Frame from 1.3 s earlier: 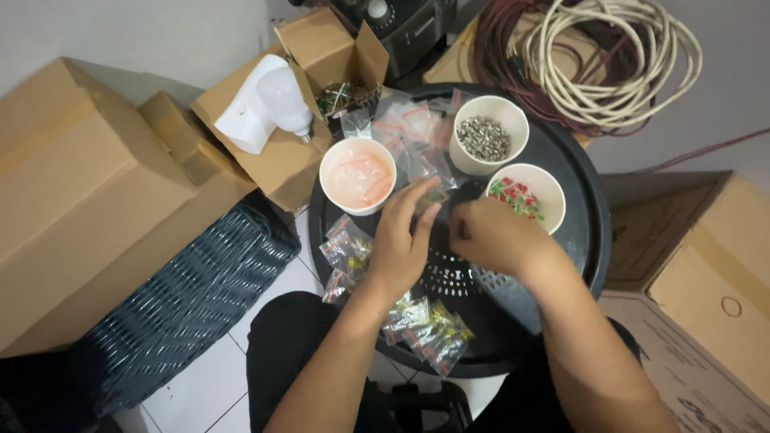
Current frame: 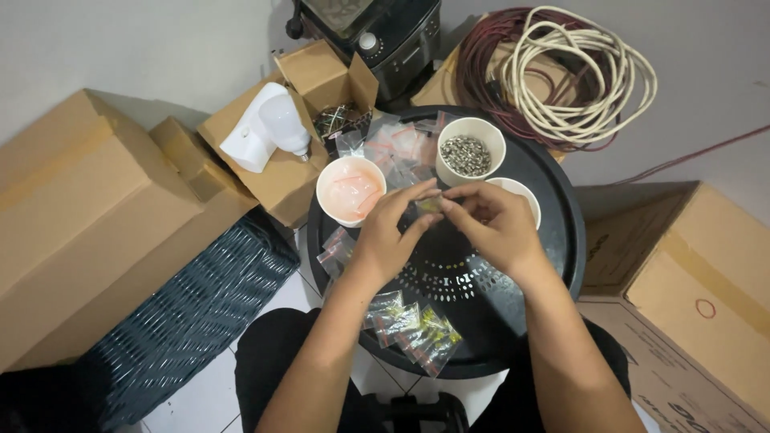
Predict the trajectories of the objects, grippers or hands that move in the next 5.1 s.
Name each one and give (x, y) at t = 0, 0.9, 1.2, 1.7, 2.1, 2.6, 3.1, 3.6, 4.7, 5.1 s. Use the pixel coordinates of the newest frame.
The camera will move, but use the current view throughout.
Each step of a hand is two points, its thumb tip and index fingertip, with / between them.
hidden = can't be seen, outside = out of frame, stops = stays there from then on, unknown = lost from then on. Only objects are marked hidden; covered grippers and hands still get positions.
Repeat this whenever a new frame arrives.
left hand: (434, 215)/(434, 180) (433, 227)/(437, 205) (436, 224)/(439, 206) (435, 229)/(430, 190) stops
right hand: (448, 204)/(447, 192) (453, 265)/(449, 268) (457, 263)/(452, 265) (458, 207)/(460, 198) (444, 214)/(438, 204) (443, 215)/(440, 205) (466, 272)/(459, 262) (460, 238)/(454, 233) (462, 262)/(461, 259) (481, 266)/(475, 272)

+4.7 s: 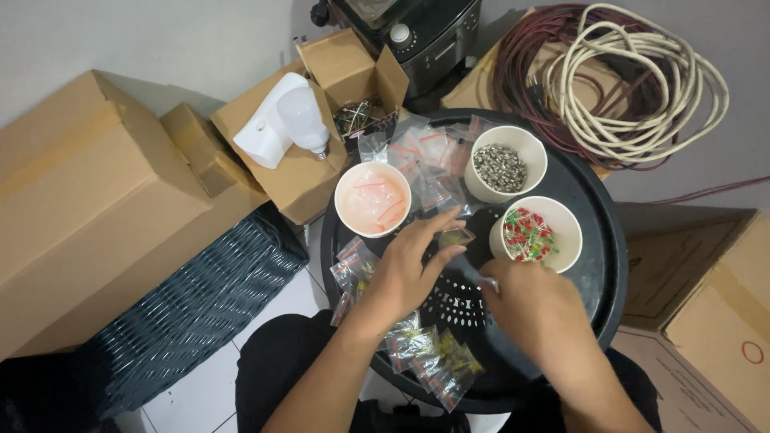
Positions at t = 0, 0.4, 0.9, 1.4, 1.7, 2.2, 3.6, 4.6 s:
small clear zip bag with yellow parts: (455, 237) (455, 238) (457, 238) (456, 238) (455, 238) (457, 235) (463, 241) (472, 304)
left hand: (458, 251)/(459, 205) (458, 252)/(458, 207) (462, 248)/(459, 207) (462, 252)/(462, 210) (457, 252)/(460, 211) (461, 247)/(459, 213) (470, 248)/(462, 237) (476, 269)/(478, 269)
right hand: (487, 286)/(486, 281) (507, 290)/(499, 296) (495, 291)/(491, 291) (489, 235)/(490, 230) (474, 238)/(476, 233) (485, 234)/(480, 222) (476, 246)/(471, 234) (484, 304)/(475, 301)

